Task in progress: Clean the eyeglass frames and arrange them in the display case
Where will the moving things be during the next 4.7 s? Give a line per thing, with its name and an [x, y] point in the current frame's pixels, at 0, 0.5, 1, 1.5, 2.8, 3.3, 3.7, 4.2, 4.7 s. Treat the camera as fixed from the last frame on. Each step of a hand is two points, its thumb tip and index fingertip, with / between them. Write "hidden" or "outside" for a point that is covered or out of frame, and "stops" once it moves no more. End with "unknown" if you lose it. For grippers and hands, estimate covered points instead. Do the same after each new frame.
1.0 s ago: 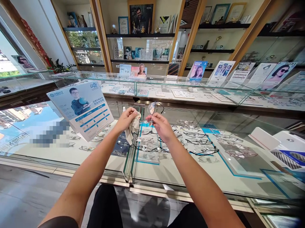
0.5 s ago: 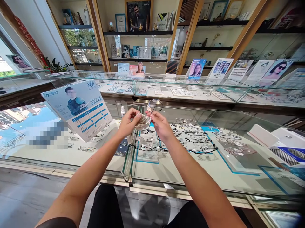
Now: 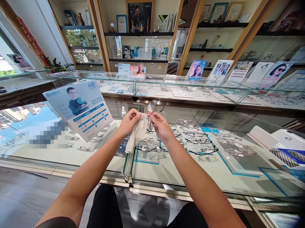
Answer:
beige cleaning cloth: [137, 132] [140, 133] [142, 135] [142, 135] [145, 132] [148, 135] [149, 134] [148, 135] [146, 136]
left hand: [143, 113]/[138, 116] [144, 116]/[141, 123] [149, 122]/[149, 127] [149, 123]/[153, 118] [151, 125]/[152, 121] [149, 122]/[153, 122] [151, 128]/[149, 128] [150, 125]/[152, 128] [149, 121]/[149, 125]
right hand: [151, 115]/[148, 116] [151, 115]/[149, 116] [151, 116]/[149, 119] [150, 116]/[149, 119] [150, 117]/[148, 119] [150, 117]/[149, 119] [148, 118]/[147, 121] [151, 117]/[150, 120] [148, 119]/[148, 123]

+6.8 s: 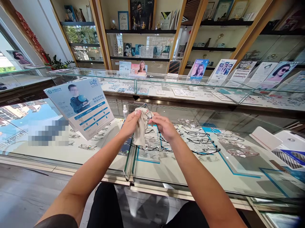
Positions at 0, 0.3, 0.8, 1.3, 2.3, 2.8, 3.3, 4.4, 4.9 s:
dark half-rim eyeglasses: [147, 115] [147, 116] [147, 116] [146, 117] [146, 117] [146, 116] [149, 114] [147, 121] [147, 121]
beige cleaning cloth: [141, 125] [140, 124] [140, 122] [139, 122] [139, 123] [139, 125] [134, 117] [137, 117] [136, 121]
left hand: [142, 110]/[146, 116] [144, 111]/[145, 116] [150, 119]/[148, 115] [149, 118]/[146, 115] [149, 118]/[145, 116] [134, 105]/[139, 111] [143, 115]/[140, 113] [148, 125]/[142, 112] [150, 128]/[143, 116]
right hand: [151, 119]/[149, 123] [150, 120]/[148, 125] [148, 121]/[147, 125] [145, 123]/[145, 128] [146, 122]/[145, 127] [150, 118]/[148, 123] [154, 116]/[154, 122] [153, 122]/[154, 128] [153, 122]/[154, 128]

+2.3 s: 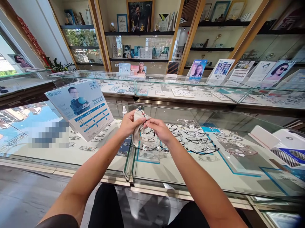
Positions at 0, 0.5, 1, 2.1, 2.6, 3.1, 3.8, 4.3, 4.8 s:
dark half-rim eyeglasses: [145, 118] [145, 117] [148, 115] [146, 122] [146, 122] [147, 114] [156, 68] [159, 75] [165, 75]
beige cleaning cloth: [138, 124] [138, 126] [133, 118] [136, 118] [136, 122] [130, 117] [122, 82] [128, 87] [133, 88]
left hand: [148, 118]/[144, 117] [133, 106]/[138, 112] [142, 116]/[139, 114] [147, 125]/[141, 113] [149, 128]/[142, 116] [144, 119]/[131, 112] [151, 82]/[120, 62] [154, 85]/[128, 66] [154, 88]/[136, 68]
right hand: [145, 123]/[144, 128] [149, 119]/[147, 124] [153, 117]/[153, 122] [152, 122]/[153, 129] [152, 123]/[153, 129] [156, 116]/[156, 110] [169, 83]/[181, 62] [174, 87]/[185, 65] [178, 86]/[191, 63]

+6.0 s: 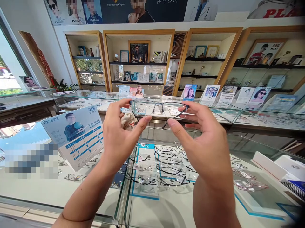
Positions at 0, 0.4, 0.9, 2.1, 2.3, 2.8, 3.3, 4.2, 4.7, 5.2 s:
beige cleaning cloth: [128, 120] [129, 121] [129, 120] [128, 120] [127, 119] [126, 119] [125, 119] [121, 120] [125, 118] [125, 118]

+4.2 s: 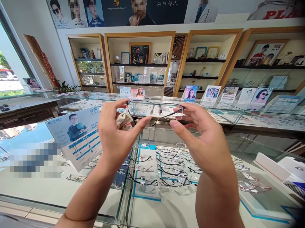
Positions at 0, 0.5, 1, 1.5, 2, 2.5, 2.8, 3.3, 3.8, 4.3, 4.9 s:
beige cleaning cloth: [124, 120] [128, 118] [128, 119] [126, 119] [127, 119] [127, 119] [128, 119] [129, 121] [130, 121] stops
left hand: [149, 117]/[131, 102] [149, 115]/[134, 101] [150, 115]/[133, 97] [148, 114]/[128, 96] [150, 115]/[128, 97] [151, 114]/[128, 97] [153, 114]/[133, 94] [152, 118]/[127, 97] [155, 121]/[129, 98] [155, 121]/[130, 98] [157, 121]/[133, 100]
right hand: [170, 120]/[176, 107] [173, 120]/[182, 103] [175, 120]/[181, 99] [173, 120]/[179, 100] [172, 119]/[177, 99] [193, 111]/[180, 101] [194, 111]/[182, 104] [194, 108]/[182, 104] [199, 110]/[186, 105] [198, 109]/[185, 106] [199, 107]/[187, 106]

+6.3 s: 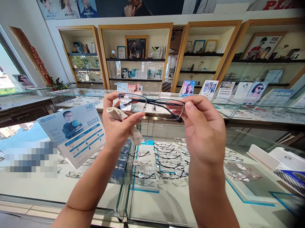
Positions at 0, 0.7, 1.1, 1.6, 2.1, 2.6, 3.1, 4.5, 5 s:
dark half-rim eyeglasses: [152, 106] [151, 106] [151, 106] [151, 104] [152, 105] [152, 105] [143, 115] [136, 143] [137, 146]
beige cleaning cloth: [123, 120] [122, 119] [123, 119] [133, 126] [131, 122] [127, 117] [125, 135] [116, 149] [116, 150]
left hand: [144, 113]/[123, 97] [149, 117]/[122, 99] [154, 122]/[123, 96] [143, 108]/[128, 95] [149, 112]/[128, 98] [149, 114]/[128, 96] [138, 109]/[142, 105] [119, 126]/[116, 131] [122, 124]/[119, 135]
right hand: [186, 103]/[180, 104] [180, 102]/[176, 103] [179, 100]/[176, 101] [179, 101]/[173, 102] [176, 101]/[173, 103] [176, 101]/[173, 103] [168, 108]/[163, 108] [140, 139]/[140, 141] [140, 145]/[139, 146]

